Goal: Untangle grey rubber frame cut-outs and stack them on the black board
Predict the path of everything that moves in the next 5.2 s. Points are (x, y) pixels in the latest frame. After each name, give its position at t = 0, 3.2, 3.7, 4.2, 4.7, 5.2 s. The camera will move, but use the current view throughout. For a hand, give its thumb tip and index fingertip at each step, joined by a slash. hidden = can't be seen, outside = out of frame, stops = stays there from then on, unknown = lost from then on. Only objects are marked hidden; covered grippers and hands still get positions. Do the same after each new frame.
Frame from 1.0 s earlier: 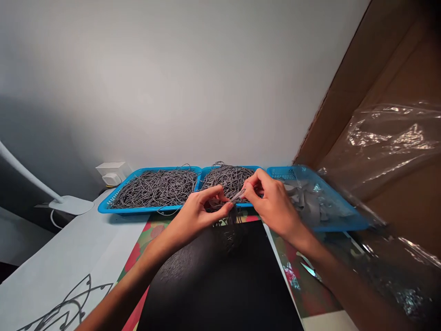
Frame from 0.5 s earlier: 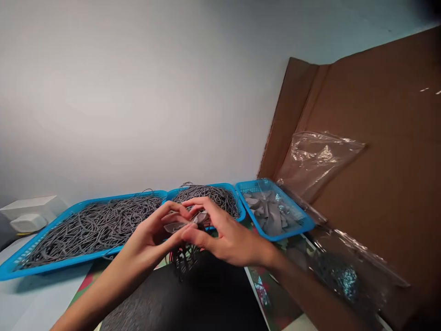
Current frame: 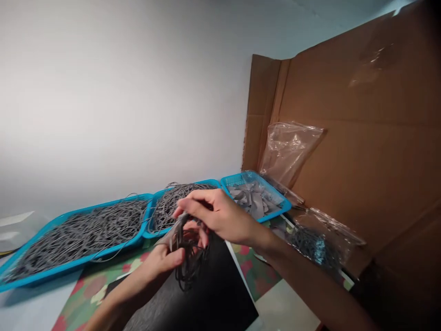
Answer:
tied bundle of grey rubber frames: (189, 252) (136, 243) (147, 248) (114, 244) (97, 253) (98, 248)
clear zip bag: (286, 158) (228, 288) (230, 284) (212, 264) (209, 227) (206, 234)
tied bundle of grey rubber frames: hidden hidden outside (145, 310) (140, 230) (152, 235)
left hand: (184, 247)/(201, 241) (151, 245)/(133, 255) (163, 273)/(154, 250) (136, 247)/(135, 231) (127, 235)/(128, 226) (122, 235)/(125, 222)

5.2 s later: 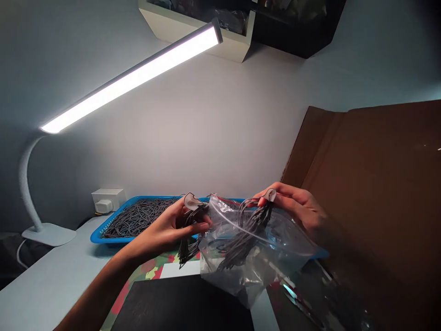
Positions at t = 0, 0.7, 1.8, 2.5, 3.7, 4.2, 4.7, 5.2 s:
tied bundle of grey rubber frames: (191, 230) (193, 230) (198, 229) (193, 225) (192, 219) stops
clear zip bag: (255, 248) (255, 253) (245, 255) (245, 253) (240, 240) stops
tied bundle of grey rubber frames: (248, 232) (253, 237) (235, 245) (226, 241) (236, 231) (234, 233) (234, 227) (234, 225)
left hand: (208, 225)/(204, 217) (212, 224)/(204, 220) (219, 228)/(209, 214) (217, 224)/(209, 203) (208, 214)/(199, 198) (208, 213)/(199, 197) (206, 213)/(197, 198) (208, 215)/(198, 199)
right hand: (269, 192)/(259, 207) (274, 193)/(263, 204) (249, 205)/(244, 209) (232, 200)/(230, 212) (246, 191)/(241, 204) (241, 194)/(234, 204) (246, 190)/(242, 201) (247, 190)/(244, 200)

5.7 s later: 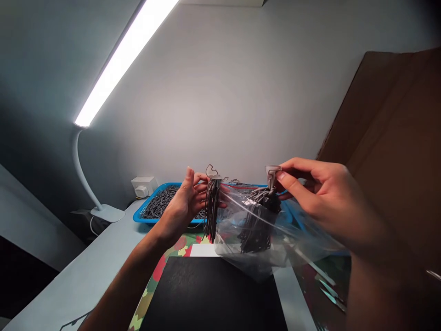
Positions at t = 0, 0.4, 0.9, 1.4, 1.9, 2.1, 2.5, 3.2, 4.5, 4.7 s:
tied bundle of grey rubber frames: (212, 205) (214, 205) (216, 216) (213, 209) (213, 208) (213, 210) (210, 209) (213, 204) stops
clear zip bag: (269, 232) (270, 231) (262, 231) (270, 232) (271, 232) (265, 230) (266, 231) (275, 246) (271, 233) (269, 234)
tied bundle of grey rubber frames: (262, 214) (261, 214) (262, 216) (262, 217) (268, 220) (267, 213) (275, 211) (277, 232) (259, 215) (259, 214)
left hand: (198, 163)/(213, 183) (207, 167)/(214, 185) (222, 182)/(225, 188) (228, 186)/(221, 188) (230, 194)/(223, 190) (230, 191)/(222, 189) (224, 195)/(216, 193) (226, 200)/(217, 194) (228, 194)/(220, 189) (228, 198)/(223, 185)
right hand: (276, 173)/(272, 186) (276, 173)/(273, 186) (275, 172)/(273, 185) (276, 172)/(272, 187) (279, 170)/(273, 184) (279, 166)/(275, 181) (283, 167)/(276, 184) (291, 210)/(279, 215) (269, 165)/(265, 180) (266, 165)/(262, 180)

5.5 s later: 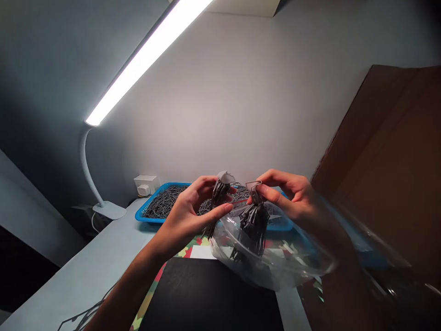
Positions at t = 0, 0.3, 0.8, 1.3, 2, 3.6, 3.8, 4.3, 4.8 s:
tied bundle of grey rubber frames: (218, 202) (219, 202) (219, 201) (221, 202) (199, 205) (204, 204) stops
clear zip bag: (270, 246) (270, 245) (270, 244) (272, 246) (265, 235) (265, 235) (266, 235) (265, 283) (265, 283)
tied bundle of grey rubber frames: (253, 225) (254, 223) (259, 224) (269, 221) (256, 221) (259, 222) (258, 224) (260, 278) (260, 278)
left hand: (235, 205)/(231, 184) (236, 206)/(231, 185) (232, 209)/(226, 184) (237, 212)/(230, 187) (171, 160)/(207, 171) (214, 192)/(208, 179) (216, 192)/(211, 179) (214, 187)/(207, 181) (215, 190)/(209, 182)
right hand: (255, 185)/(252, 197) (256, 182)/(256, 194) (260, 182)/(261, 195) (281, 167)/(277, 181) (268, 175)/(261, 185) (269, 176)/(265, 186) (267, 178)/(262, 188) (255, 260)/(249, 201) outside/(335, 292)

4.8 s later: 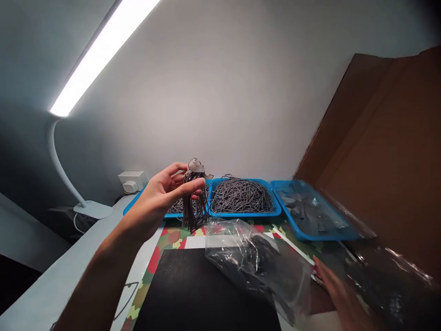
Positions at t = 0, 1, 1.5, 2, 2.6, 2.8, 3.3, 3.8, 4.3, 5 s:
tied bundle of grey rubber frames: (194, 195) (179, 198) (184, 201) (188, 204) (191, 205) (191, 208) (204, 209) (230, 226) (242, 235) (250, 249)
clear zip bag: (256, 264) (271, 196) (339, 184) (384, 177) (352, 180) stops
tied bundle of grey rubber frames: (254, 257) (273, 211) (326, 207) (357, 204) (343, 207) stops
black board: (207, 291) (207, 291) (207, 291) (207, 291) (209, 314) (215, 306) (232, 289) (236, 288) stops
left hand: (205, 182)/(199, 175) (186, 172)/(183, 171) unknown
right hand: (297, 319)/(316, 262) (283, 156)/(289, 152) unknown

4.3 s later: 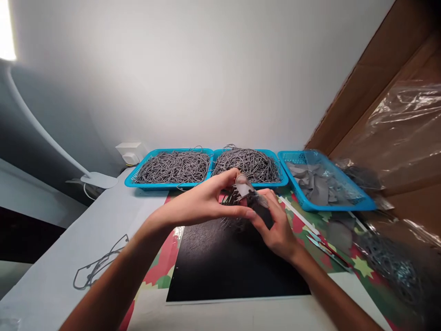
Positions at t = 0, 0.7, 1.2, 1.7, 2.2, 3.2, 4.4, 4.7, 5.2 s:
tied bundle of grey rubber frames: (241, 202) (250, 216) (235, 226) (234, 227) (233, 231) (239, 230) (238, 230) (237, 231) (242, 233)
left hand: (258, 211)/(246, 201) (252, 205)/(250, 201) (235, 214)/(235, 213) (235, 217)/(229, 215) (235, 221)/(230, 213) (227, 217)/(229, 217) (232, 217)/(228, 219) (240, 224)/(235, 217) (249, 236)/(238, 247)
right hand: (250, 209)/(247, 205) (264, 206)/(251, 203) (242, 218)/(243, 214) (243, 211)/(238, 213) (234, 220)/(234, 211) (237, 215)/(236, 214) (243, 214)/(240, 212) (244, 214)/(236, 208) (249, 210)/(236, 204)

